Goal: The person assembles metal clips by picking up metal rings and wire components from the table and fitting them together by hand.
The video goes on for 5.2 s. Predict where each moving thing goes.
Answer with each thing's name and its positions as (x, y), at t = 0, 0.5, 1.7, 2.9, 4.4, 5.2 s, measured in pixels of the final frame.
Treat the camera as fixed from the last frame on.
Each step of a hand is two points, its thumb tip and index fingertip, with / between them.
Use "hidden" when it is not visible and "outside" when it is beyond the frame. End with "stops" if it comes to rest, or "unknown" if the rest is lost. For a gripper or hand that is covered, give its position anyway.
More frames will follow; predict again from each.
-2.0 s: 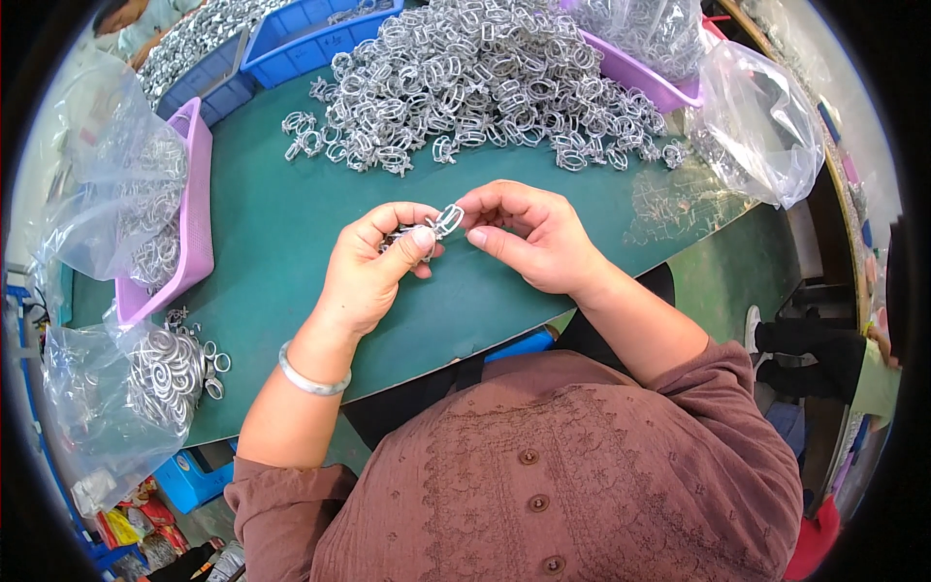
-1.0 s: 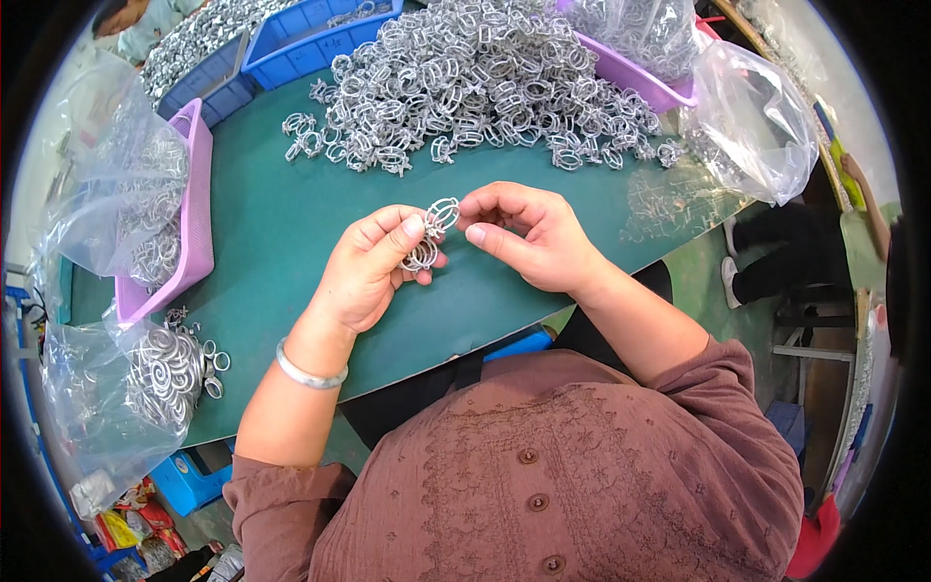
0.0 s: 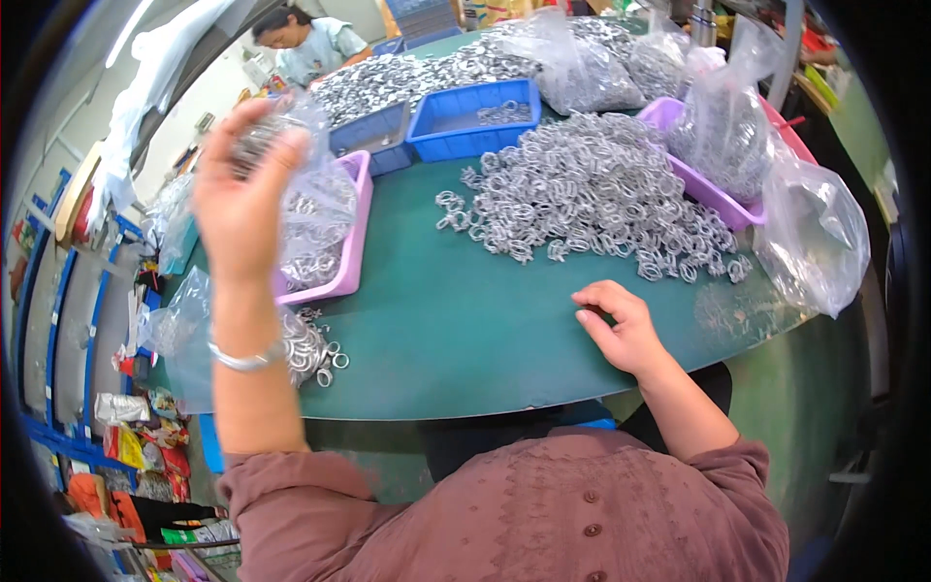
large pile of silver metal clips: (589, 192) (589, 192) (594, 188) (577, 205) (569, 221) (582, 223)
silver wire ring clip: hidden hidden hidden hidden (532, 335) (558, 324)
left hand: (300, 149)/(277, 114) (255, 180)/(256, 166) (530, 225)/(527, 179) (571, 222)/(560, 177) (525, 355)/(521, 325) (552, 328)/(549, 329)
right hand: (582, 316)/(577, 300) (574, 317)/(571, 303) (576, 279)/(579, 250) (560, 141)/(564, 127) (593, 261)/(587, 228) (572, 342)/(568, 324)

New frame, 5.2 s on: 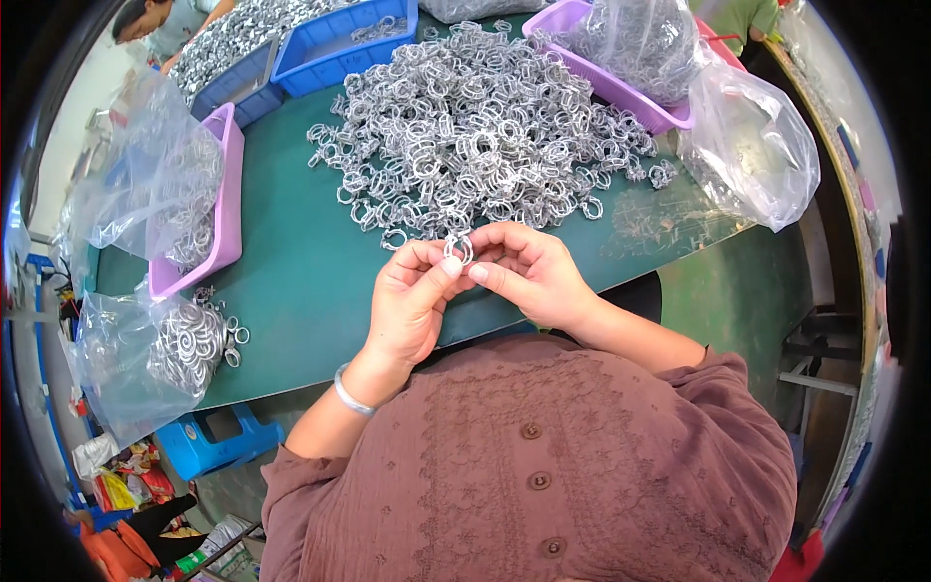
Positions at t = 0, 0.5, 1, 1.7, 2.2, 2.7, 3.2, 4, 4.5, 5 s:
silver wire ring clip: (458, 249) (469, 248) (474, 253) (467, 254) (465, 252) (466, 252) (441, 260) (437, 270) (434, 277) (431, 277)
left hand: (448, 257)/(445, 259) (456, 260)/(463, 257) (455, 264)/(456, 248) (467, 275)/(455, 249) (460, 275)/(450, 245) (457, 274)/(453, 235) (430, 263)/(445, 244) (450, 237)/(462, 238) (433, 231)/(455, 249) (434, 235)/(452, 253)
right hand: (474, 270)/(468, 248) (483, 260)/(472, 235) (487, 257)/(479, 241) (488, 261)/(485, 244) (488, 262)/(485, 232) (487, 261)/(485, 231) (496, 162)/(503, 145) (479, 208)/(480, 206) (482, 227)/(473, 209) (484, 227)/(474, 218)

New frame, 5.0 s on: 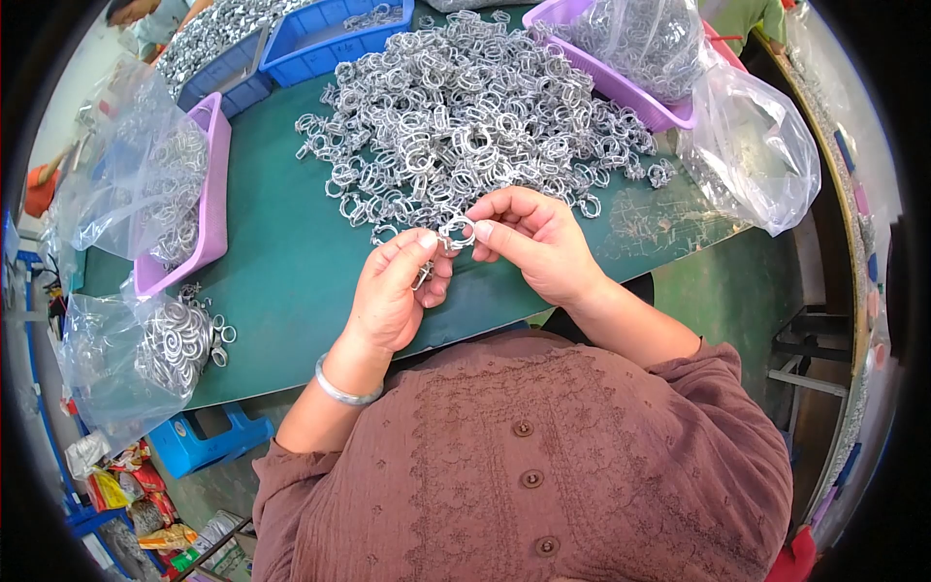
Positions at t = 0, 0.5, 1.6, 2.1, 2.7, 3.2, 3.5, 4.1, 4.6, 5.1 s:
silver wire ring clip: (422, 275) hidden (408, 260) hidden hidden hidden (382, 262) (379, 261) (373, 259) (368, 269)
silver wire ring clip: (457, 233) (462, 240) (450, 241) (427, 229) (417, 226) (411, 226) (409, 224) (394, 229) (382, 232) (389, 257)
left hand: (426, 233)/(445, 251) (440, 245)/(448, 225) (439, 255)/(437, 215) (408, 240)/(415, 204) (395, 235)/(401, 197) (392, 232)/(403, 196) (386, 227)/(402, 196) (370, 229)/(397, 204) (357, 227)/(391, 208) (360, 245)/(377, 218)
right hand: (479, 226)/(468, 216) (481, 247)/(473, 222) (496, 239)/(496, 229) unknown

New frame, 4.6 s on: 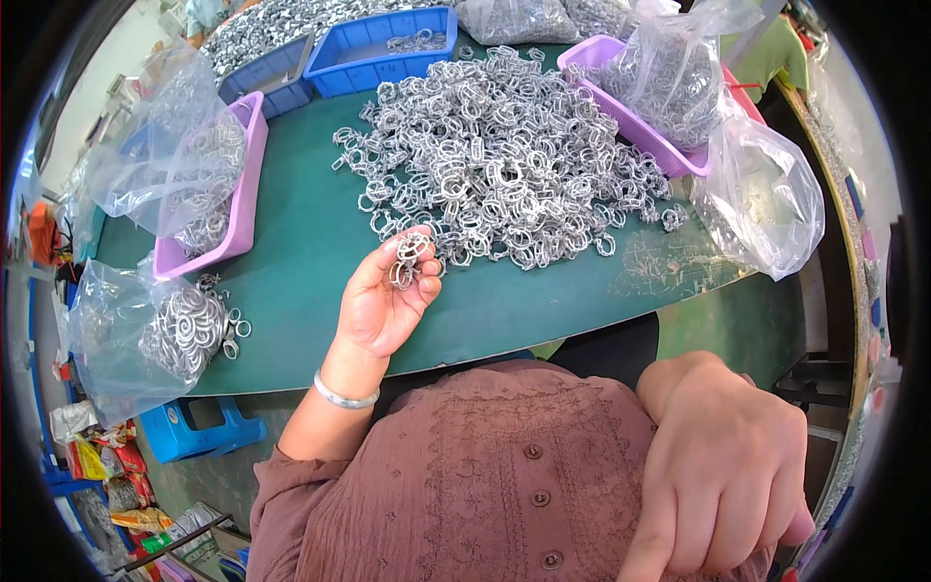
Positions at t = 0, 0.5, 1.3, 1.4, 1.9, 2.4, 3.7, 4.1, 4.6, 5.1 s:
silver wire ring clip: (413, 249) (417, 273) (447, 274) (455, 279) (438, 275) (431, 283) (424, 289) (426, 287) (427, 286) (436, 305)
silver wire ring clip: hidden (529, 171) (490, 202) (481, 221) (477, 250) (477, 257) (478, 264) (482, 270) (479, 272) (450, 299)
left hand: (390, 241)/(423, 227) (391, 259)/(410, 235) (442, 242)/(463, 237) (451, 241)/(474, 241) (475, 266)/(473, 264) (468, 280)/(466, 247) (466, 282)/(464, 273) (467, 289)/(467, 255) (465, 290)/(466, 255) (423, 272)/(456, 263)
right hand: (813, 510)/(765, 488) (532, 175)/(545, 171) (507, 204)/(511, 202) (501, 220)/(502, 216) (498, 266)/(497, 248) (499, 272)/(497, 235) (500, 273)/(496, 256) (505, 274)/(501, 255) (507, 272)/(502, 252) (516, 232)/(513, 217)

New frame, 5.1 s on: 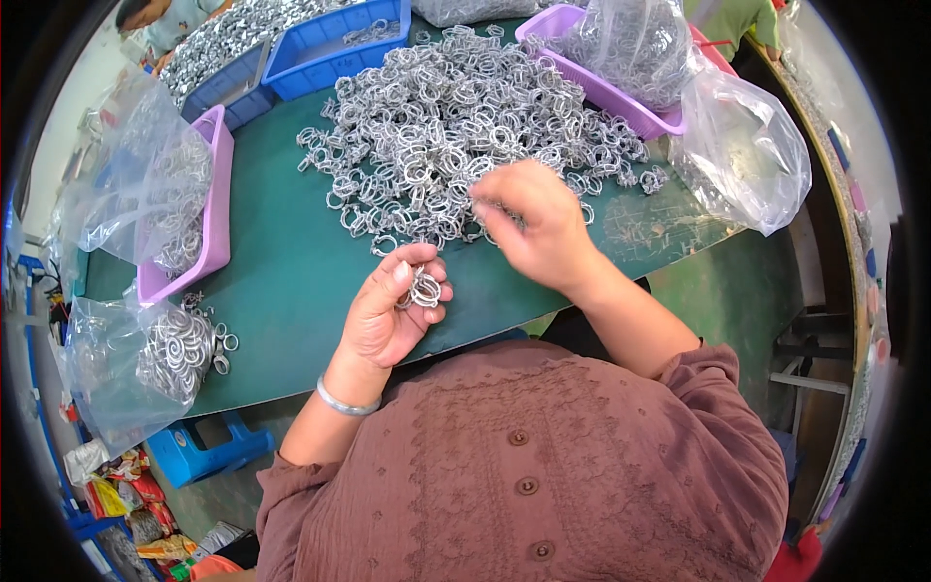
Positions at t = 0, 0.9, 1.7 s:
silver wire ring clip: (412, 295) (414, 291) (404, 268)
silver wire ring clip: (425, 288) (427, 287) (408, 261)
silver wire ring clip: hidden (488, 169) (450, 231)
left hand: (394, 264)/(428, 250) (414, 263)/(429, 253) (449, 261)/(435, 209)
right hand: (484, 211)/(478, 196) (491, 170)/(491, 157) (478, 227)/(464, 221)

